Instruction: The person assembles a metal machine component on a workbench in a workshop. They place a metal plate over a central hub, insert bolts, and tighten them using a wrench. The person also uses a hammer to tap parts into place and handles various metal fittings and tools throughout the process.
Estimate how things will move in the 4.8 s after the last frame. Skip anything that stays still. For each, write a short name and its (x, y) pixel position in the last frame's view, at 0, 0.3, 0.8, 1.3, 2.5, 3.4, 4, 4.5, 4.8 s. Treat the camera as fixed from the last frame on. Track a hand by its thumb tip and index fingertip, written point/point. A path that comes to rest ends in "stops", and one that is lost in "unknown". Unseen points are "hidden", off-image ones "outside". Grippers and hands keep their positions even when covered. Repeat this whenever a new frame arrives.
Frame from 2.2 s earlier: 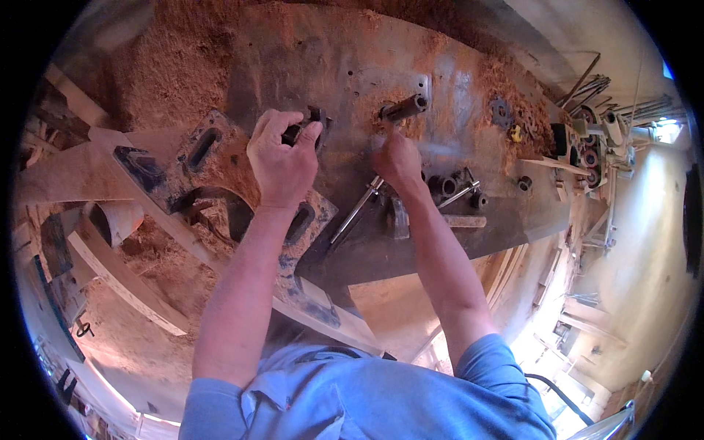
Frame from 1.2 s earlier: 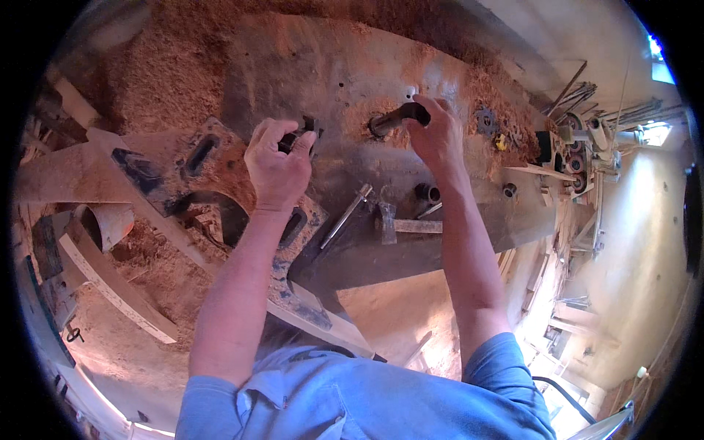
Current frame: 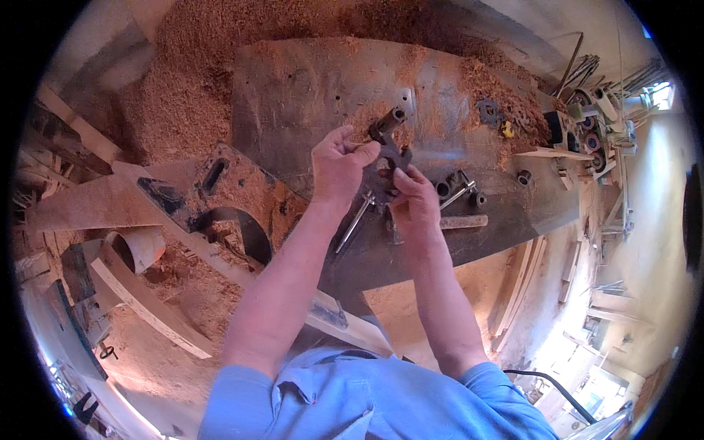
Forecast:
dark toothed cutter head: (385, 173) (411, 126) (399, 117) (399, 116) (382, 128) stops
dark metal spacer ring: (430, 190) (430, 190) (430, 190) (430, 190) (409, 119) hidden hidden hidden hidden
dark metal spacer ring: (443, 189) (443, 189) (443, 189) (443, 189) hidden (392, 111) (398, 115) (400, 114) (386, 113)
left hand: (371, 143)/(358, 132) (312, 169)/(296, 146) (309, 178)/(299, 164) (308, 178)/(301, 166) (310, 195)/(299, 180) (313, 193)/(305, 182) (310, 195)/(304, 184) (305, 193)/(301, 185) (298, 194)/(296, 187)
right hand: (398, 167)/(390, 161) (422, 132)/(418, 126) (402, 122)/(401, 123) (393, 130)/(393, 128) (410, 127)/(403, 105) (390, 123)/(386, 94) (391, 125)/(391, 100) (382, 127)/(388, 105) (377, 130)/(378, 112)

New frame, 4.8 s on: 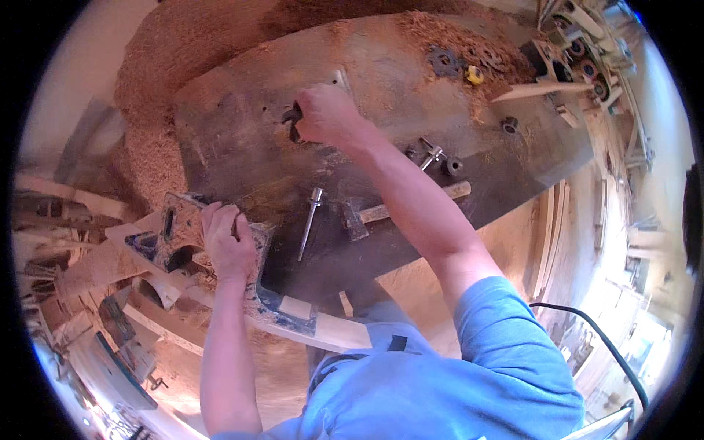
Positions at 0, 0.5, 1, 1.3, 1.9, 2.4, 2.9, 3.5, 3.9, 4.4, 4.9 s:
dark metal spindle cap: (453, 166) (453, 166) (462, 150) (471, 146) (419, 106) (306, 112) (306, 105) stops
shiny steel T-handle bolt: (429, 159) (429, 159) (429, 159) (429, 159) (429, 159) (429, 159) (429, 159) (429, 159) (429, 159) (429, 159) (412, 184)
left hand: (240, 218)/(237, 212) (242, 218)/(239, 212) (237, 210)/(234, 204) (226, 218)/(223, 213) (233, 220)/(230, 216) (241, 219)/(238, 214) (238, 216)/(237, 212) (236, 217)/(235, 212) (236, 217)/(232, 211) (231, 217)/(227, 209) (329, 117)/(289, 110)
right hand: (306, 128)/(303, 109) (402, 139)/(405, 111) (454, 157)/(457, 137) (475, 147)/(468, 132) (415, 122)/(407, 102) (320, 112)/(295, 104) (313, 111)/(298, 90) (317, 111)/(311, 88) (314, 112)/(302, 90) (429, 155)/(413, 145) (424, 162)/(413, 157)

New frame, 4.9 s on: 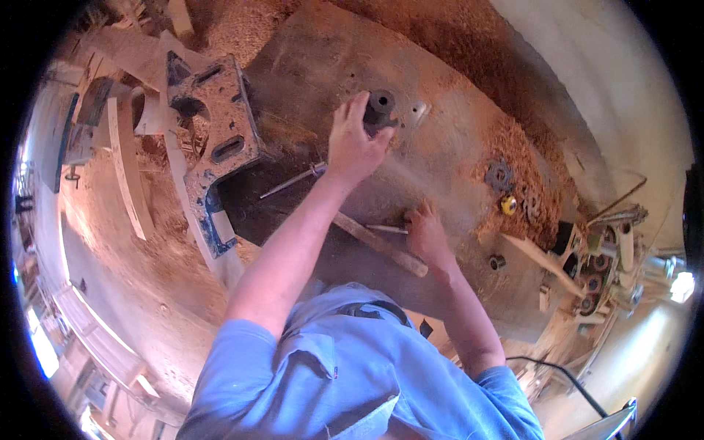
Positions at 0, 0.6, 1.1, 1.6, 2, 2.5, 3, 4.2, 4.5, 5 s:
dark metal spindle cap: (382, 102) (389, 113) (388, 113) (396, 112) (397, 115) hidden hidden hidden hidden hidden
long dark spindle bolt: hidden hidden (400, 106) (384, 91) (388, 97) hidden hidden hidden hidden hidden
shiny steel T-handle bolt: (391, 229) (380, 240) (396, 245) stops
left hand: (387, 127)/(367, 94) (402, 108)/(387, 94) (399, 109)/(387, 97) (402, 112)/(388, 96) (398, 114)/(392, 101) (409, 104)/(401, 101) (399, 95)/(398, 95) (358, 91)/(345, 86) (360, 82)/(347, 74) (351, 81)/(340, 77)
right hand: (413, 224)/(409, 213) (404, 243)/(403, 233) (412, 119)/(409, 104) (395, 104)/(389, 86) (383, 100)/(402, 98) (469, 218)/(465, 215) (458, 207)/(471, 203) (436, 216)/(449, 206) stops

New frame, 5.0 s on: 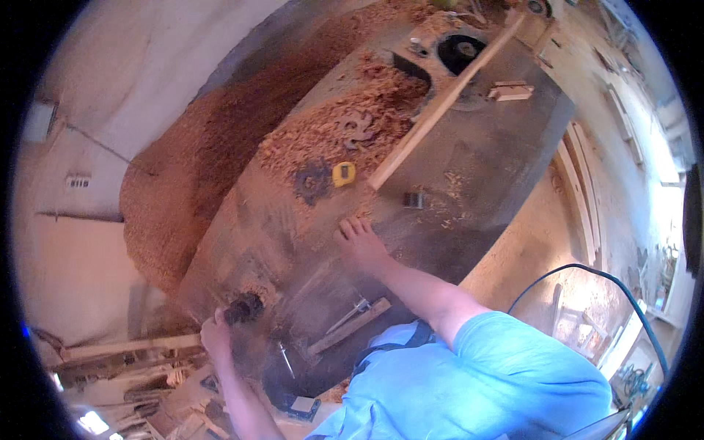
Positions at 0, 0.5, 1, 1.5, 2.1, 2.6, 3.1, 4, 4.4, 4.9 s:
left hand: (222, 317)/(221, 319) (219, 318)/(219, 320) (224, 322)/(221, 320) (230, 320)/(227, 317) (234, 314)/(235, 315) (233, 312)/(232, 314) (233, 313)/(230, 312) (314, 401)/(297, 405) (314, 395)/(302, 407) (282, 397)/(270, 404)
right hand: (346, 253)/(338, 234) (340, 257)/(335, 234) (340, 256)/(335, 234) (346, 254)/(342, 232) (352, 245)/(342, 230) (355, 238)/(345, 224) (356, 238)/(345, 225) (355, 224)/(346, 204) (317, 194)/(314, 177) (229, 272)/(215, 270)

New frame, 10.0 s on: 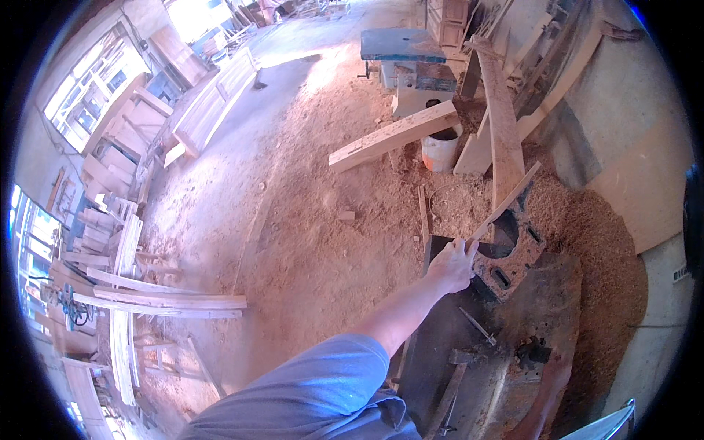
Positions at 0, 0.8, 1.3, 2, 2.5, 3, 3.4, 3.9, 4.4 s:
right hand: (553, 355)/(557, 358) (546, 357)/(552, 357) (550, 350)/(552, 353) (553, 357)/(555, 357) (554, 357)/(559, 356) (554, 354)/(558, 356) (553, 358)/(558, 357) (546, 361)/(553, 355) (481, 346)/(488, 329)

